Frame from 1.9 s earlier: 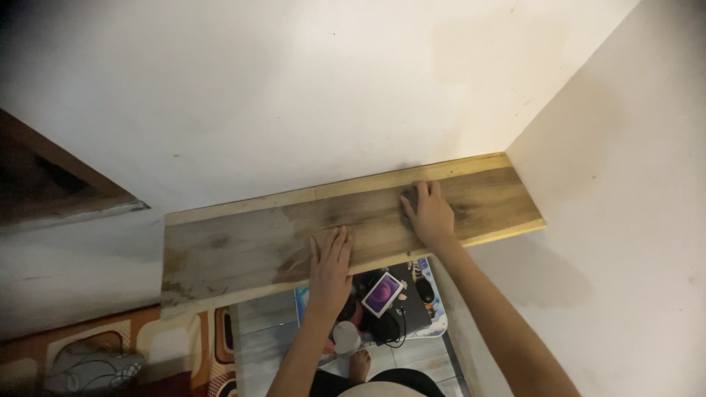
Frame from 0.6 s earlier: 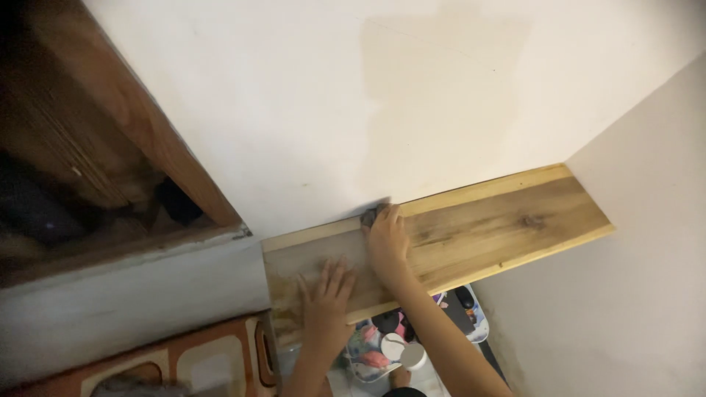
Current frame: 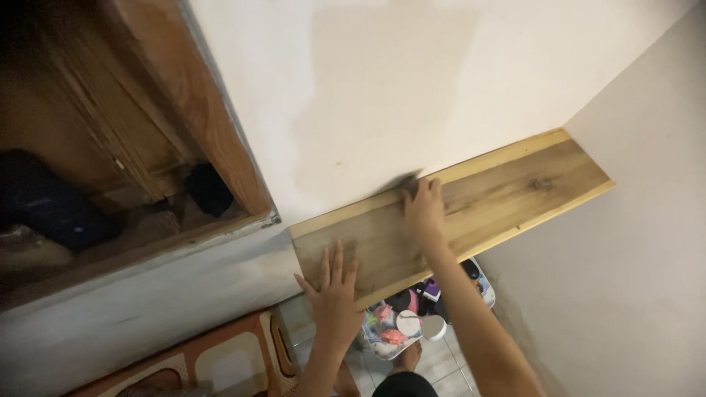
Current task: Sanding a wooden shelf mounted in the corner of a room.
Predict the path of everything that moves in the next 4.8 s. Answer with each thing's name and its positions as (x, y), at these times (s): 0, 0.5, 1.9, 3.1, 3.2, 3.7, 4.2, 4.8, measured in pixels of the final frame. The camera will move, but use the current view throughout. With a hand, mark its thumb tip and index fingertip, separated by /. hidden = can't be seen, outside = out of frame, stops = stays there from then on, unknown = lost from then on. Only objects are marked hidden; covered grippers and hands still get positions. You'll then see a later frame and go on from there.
folded gray-brown sandpaper: (410, 186) (391, 203) (389, 220) (434, 280) (462, 251) (419, 277) (451, 217) (403, 287)
left hand: (368, 306)/(359, 250) (364, 310)/(354, 255) (361, 313)/(347, 263) (368, 313)/(352, 259) stops
right hand: (406, 194)/(419, 184) (388, 205)/(393, 193) (388, 227)/(390, 207) (436, 287)/(434, 265) (460, 258)/(467, 237) (420, 291)/(417, 264) (448, 222)/(458, 207) (409, 292)/(405, 272)

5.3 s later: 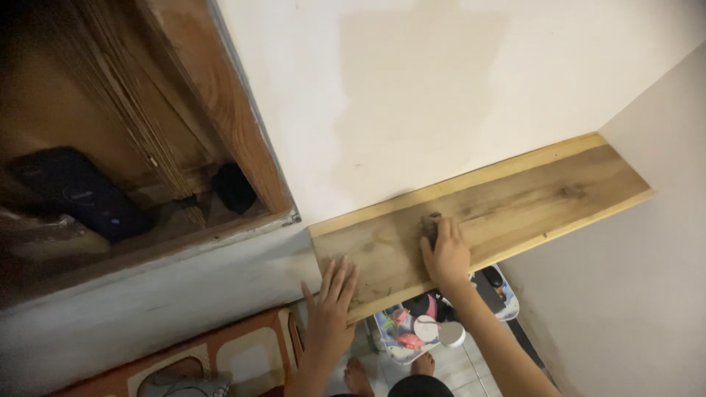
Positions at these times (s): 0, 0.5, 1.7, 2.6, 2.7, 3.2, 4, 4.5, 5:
folded gray-brown sandpaper: (431, 228) (379, 306) (364, 307) (364, 324) (387, 293) (406, 253) (377, 242) (367, 247) (346, 310)
left hand: (357, 318)/(357, 267) (352, 323)/(357, 265) (363, 312)/(349, 263) (312, 304)/(341, 290) (320, 302)/(339, 295) (357, 291)/(316, 266) (328, 293)/(316, 272) (326, 291)/(319, 270) (315, 291)/(324, 268)
right hand: (425, 238)/(434, 220) (373, 321)/(382, 293) (373, 309)/(370, 288) (359, 339)/(357, 316) (394, 291)/(395, 284) (402, 267)/(410, 240) (388, 260)/(390, 226) (363, 261)/(363, 237) (354, 331)/(344, 309)

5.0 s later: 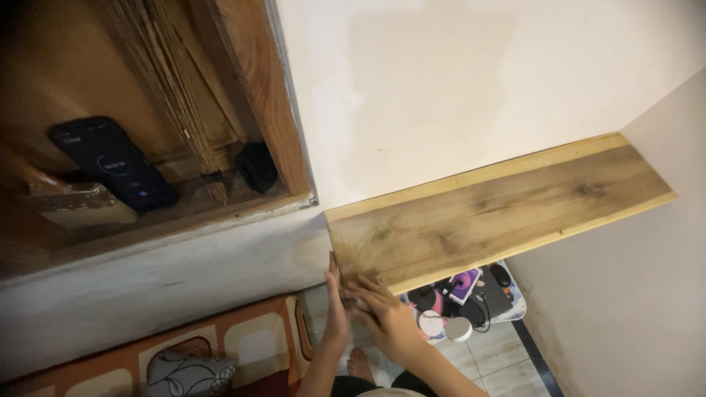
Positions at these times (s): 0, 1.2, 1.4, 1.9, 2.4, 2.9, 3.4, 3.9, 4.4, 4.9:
folded gray-brown sandpaper: (353, 292) (455, 223) (448, 216) (407, 221) (342, 234) (326, 243) (374, 281) (421, 208) (389, 198) (324, 241)
left hand: (323, 274)/(333, 254) (463, 235)/(453, 209) (454, 230)/(450, 205) (415, 242)/(414, 218) (349, 248)/(347, 229) (332, 247)/(324, 234) (375, 295)/(361, 276) (352, 282)/(320, 261) (372, 290)/(323, 257) (379, 285)/(355, 261)
right hand: (359, 313)/(351, 292) (501, 274)/(475, 266) (490, 274)/(466, 267) (472, 276)/(458, 276) (484, 272)/(467, 273) (443, 297)/(428, 315) (389, 293)/(390, 268) (427, 207)/(430, 207) (381, 206)/(400, 196) (321, 248)/(327, 226)

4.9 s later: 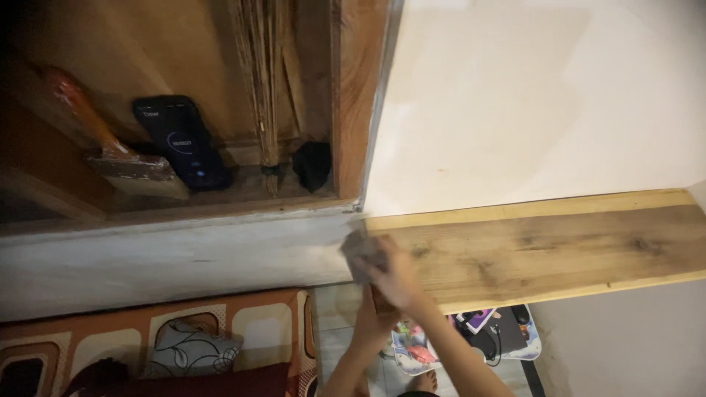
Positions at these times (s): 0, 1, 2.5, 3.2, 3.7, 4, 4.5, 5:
folded gray-brown sandpaper: (362, 255) (423, 240) (385, 284) (365, 238) (409, 237) (450, 222) (405, 226) (385, 241)
left hand: (407, 309)/(384, 279) (415, 320)/(361, 268) (410, 315)/(362, 264) (408, 315)/(358, 265) (403, 311)/(353, 262) (382, 293)/(356, 266) (395, 240)/(390, 211) (365, 261)/(363, 254)
right hand: (358, 262)/(366, 240) (422, 254)/(429, 225) (392, 289)/(387, 272) (384, 254)/(361, 231) (432, 252)/(406, 228) (460, 225)/(465, 213) (415, 240)/(428, 218) (392, 239)/(396, 221)

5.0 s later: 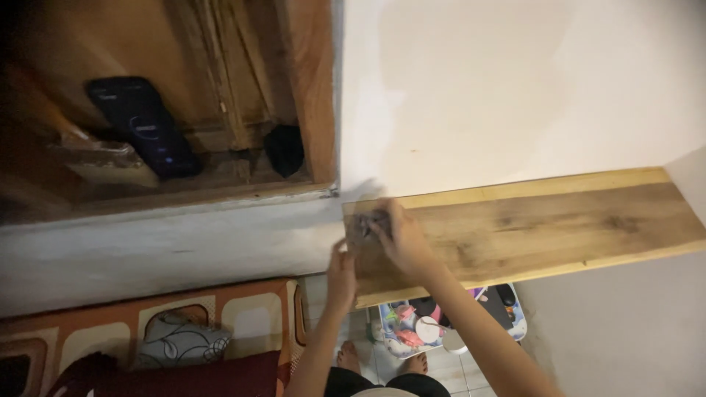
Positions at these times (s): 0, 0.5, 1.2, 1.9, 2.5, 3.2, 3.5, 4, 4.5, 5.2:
folded gray-brown sandpaper: (366, 227) (356, 228) (375, 235) (381, 253) (559, 273) (613, 291) outside (646, 212) (553, 196) (544, 201)
left hand: (350, 248)/(349, 241) (350, 247)/(354, 242) (349, 249)/(350, 243) (347, 257)/(354, 245) (384, 260)/(376, 236) (575, 298)/(593, 257) (583, 297)/(595, 256) (484, 287)/(483, 257) (460, 286)/(465, 271) (376, 267)/(378, 254)
right hand: (374, 225)/(378, 207) (359, 232)/(351, 217) (373, 245)/(374, 230) (380, 267)/(381, 252) (564, 280)/(560, 279) (629, 291)/(619, 292) outside (642, 222)/(676, 203) (552, 206)/(557, 198) (540, 203)/(547, 202)

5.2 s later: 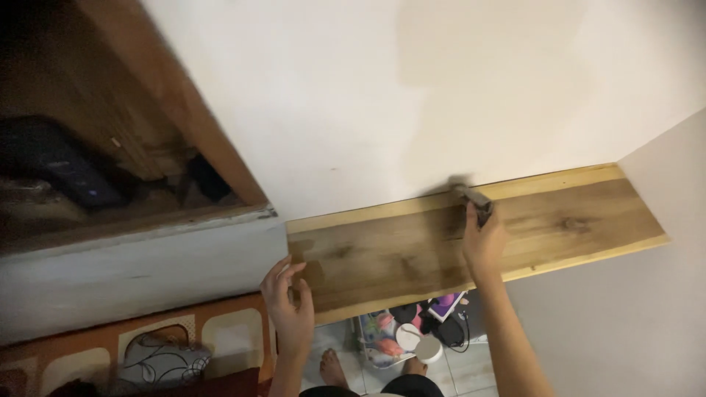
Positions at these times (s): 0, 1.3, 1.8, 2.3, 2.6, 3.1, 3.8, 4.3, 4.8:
folded gray-brown sandpaper: (475, 201) (283, 234) (273, 249) (289, 230) (294, 242) (300, 276) (268, 292) (285, 246) (291, 271)
left hand: (302, 281)/(304, 268) (288, 246)/(287, 226) (279, 254)/(278, 245) (288, 250)/(288, 219) (292, 261)/(292, 230) (295, 295)/(295, 264) (274, 297)/(271, 288) (280, 257)/(284, 235) (285, 289)/(290, 264)
right hand: (471, 204)/(479, 202) (394, 315)/(386, 319) (414, 306)/(409, 305) (416, 303)/(411, 299) (417, 303)/(413, 305) (416, 303)/(413, 306) (414, 305)/(409, 306) (410, 303)/(407, 305) (406, 303)/(404, 306)

